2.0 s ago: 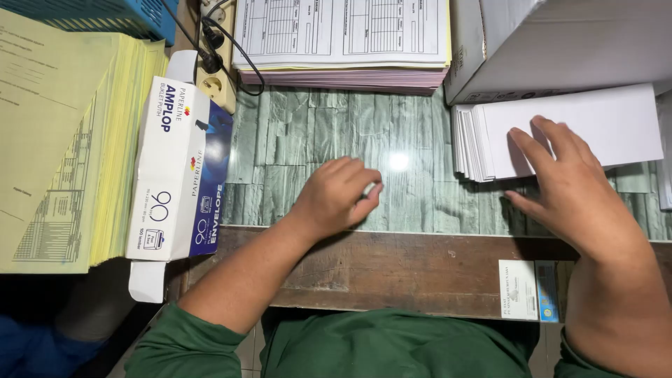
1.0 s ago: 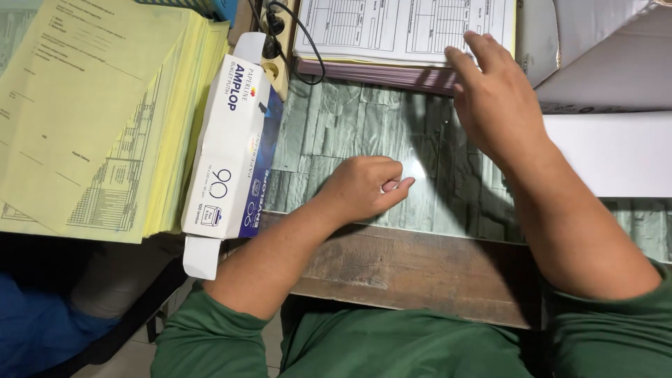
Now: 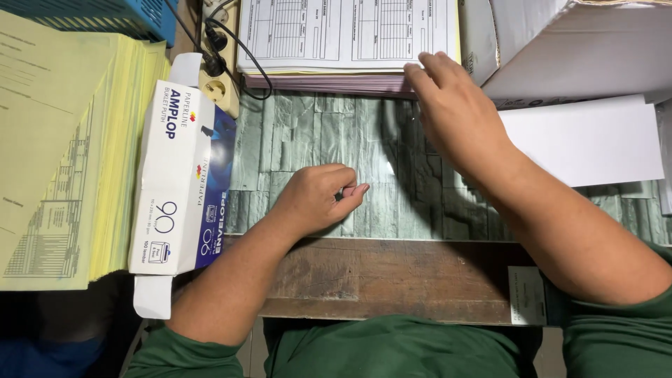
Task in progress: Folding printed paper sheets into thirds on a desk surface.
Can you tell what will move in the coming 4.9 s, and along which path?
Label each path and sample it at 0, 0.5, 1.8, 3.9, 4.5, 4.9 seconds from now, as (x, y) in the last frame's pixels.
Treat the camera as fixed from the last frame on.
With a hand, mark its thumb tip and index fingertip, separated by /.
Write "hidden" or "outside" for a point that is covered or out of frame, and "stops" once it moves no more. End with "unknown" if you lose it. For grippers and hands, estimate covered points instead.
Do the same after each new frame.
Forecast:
white printed form sheet: (349, 27) (342, 26) (318, 162) (420, 128) (311, 174) (331, 169)
left hand: (363, 188)/(339, 198) (360, 191)/(341, 202) (384, 214)/(375, 221) (307, 168)/(279, 158) (288, 151)/(270, 112) (253, 145)/(292, 108)
right hand: (437, 103)/(412, 66) (427, 73)/(410, 72) (447, 223)/(431, 221) (537, 248)/(547, 231) (415, 288)/(417, 290) (393, 279)/(390, 275)

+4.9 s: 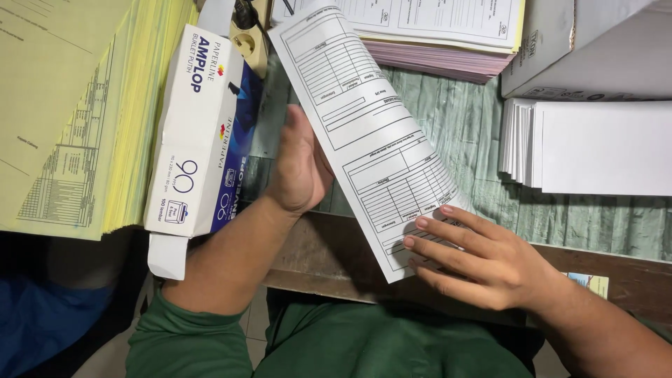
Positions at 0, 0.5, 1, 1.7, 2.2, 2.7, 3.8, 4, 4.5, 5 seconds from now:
white printed form sheet: (370, 145) (430, 170) (433, 158) (380, 152) (383, 153) (383, 153) (372, 154) stops
left hand: (288, 108)/(332, 72) (351, 204)/(336, 125) (383, 202)/(379, 143) (379, 192)/(363, 117) (382, 194)/(366, 119) (387, 200)/(373, 125) (388, 197)/(374, 121) (388, 195)/(374, 118) (390, 189)/(373, 115) (392, 190)/(379, 119)
right hand: (422, 270)/(419, 266) (555, 204)/(563, 194) (543, 162)/(534, 138) (464, 213)/(478, 181) (451, 215)/(465, 167) (496, 190)/(486, 130) (422, 195)/(412, 158) (419, 199)/(411, 152) (419, 182)/(440, 128) (410, 181)/(410, 139)

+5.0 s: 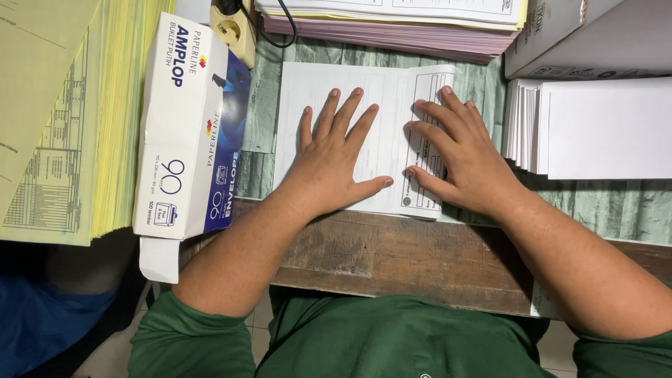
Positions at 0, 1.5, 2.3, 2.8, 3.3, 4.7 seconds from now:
left hand: (391, 181)/(375, 106) (399, 193)/(397, 117) stops
right hand: (409, 171)/(408, 127) (404, 182)/(400, 122) (405, 183)/(403, 118) stops

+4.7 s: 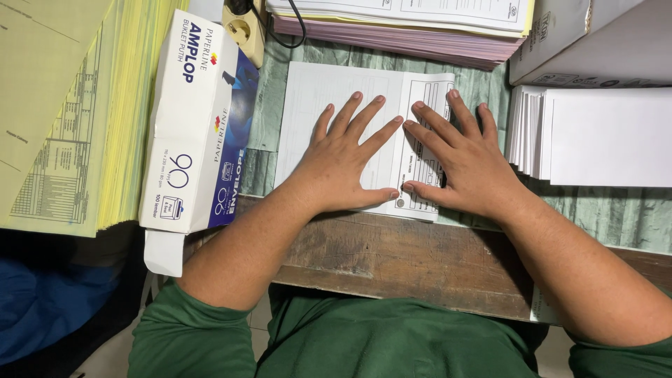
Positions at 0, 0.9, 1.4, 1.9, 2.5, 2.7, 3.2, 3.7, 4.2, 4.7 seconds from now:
right hand: (406, 189)/(406, 121) (411, 190)/(415, 109) (416, 194)/(417, 107) (412, 166)/(440, 99) (427, 309)/(432, 241) (419, 240)/(430, 184) (408, 139)/(451, 83) (406, 205)/(443, 138) (411, 267)/(434, 232) (422, 159)/(456, 94)

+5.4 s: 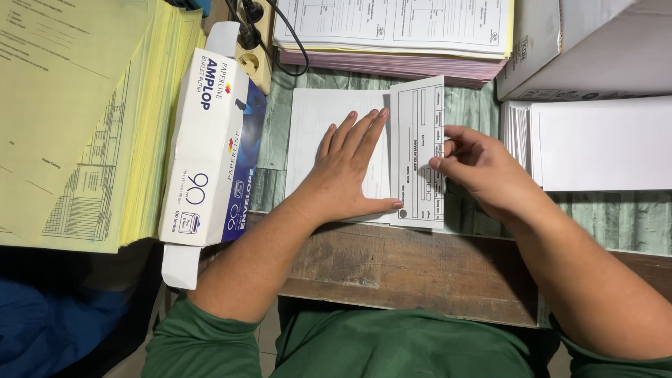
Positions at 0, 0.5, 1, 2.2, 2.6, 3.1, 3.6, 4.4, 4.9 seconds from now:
white printed form sheet: (368, 153) (440, 144) (407, 164) (404, 159) (392, 159) (394, 161) (386, 156) stops
left hand: (402, 210)/(383, 112) (279, 167)/(239, 78) (312, 126)/(317, 98) (390, 192)/(393, 127) (400, 198)/(401, 125) (396, 198)/(402, 133) (397, 197)/(393, 125) (400, 197)/(399, 128) (402, 204)/(400, 129)
right hand: (433, 166)/(441, 132) (502, 164)/(542, 142) (469, 174)/(461, 171) (452, 180)/(431, 162) (416, 190)/(415, 140) (428, 199)/(425, 135) (417, 194)/(424, 129) (428, 202)/(423, 135) (437, 206)/(425, 132)

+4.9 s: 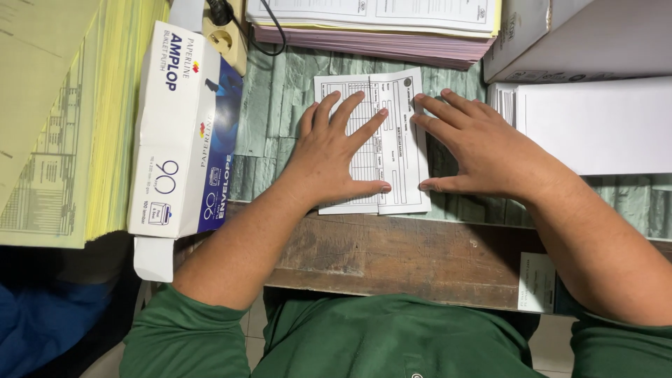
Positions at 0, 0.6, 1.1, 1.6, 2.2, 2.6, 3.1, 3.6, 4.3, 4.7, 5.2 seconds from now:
white printed form sheet: (373, 143) (373, 142) (373, 141) (373, 139) (373, 140) (374, 142) (373, 142) (371, 144) (429, 59) (367, 121) (365, 129)
left hand: (388, 189)/(386, 111) (389, 186)/(389, 106) (389, 191)/(384, 104) (390, 190)/(383, 102) (389, 191)/(382, 106) (390, 193)/(383, 105) (389, 191)/(383, 103) (388, 180)/(379, 91) (334, 106)/(307, 56) (274, 73)/(317, 81) (327, 118)/(316, 95)
right hand: (423, 190)/(412, 114) (425, 191)/(416, 109) (415, 177)/(417, 97) (407, 160)/(414, 85) (438, 261)/(427, 192) (419, 213)/(423, 182) (393, 125)/(415, 70) (435, 124)/(458, 73) (463, 109)/(481, 97) (421, 155)/(422, 151) (425, 147)/(408, 135)

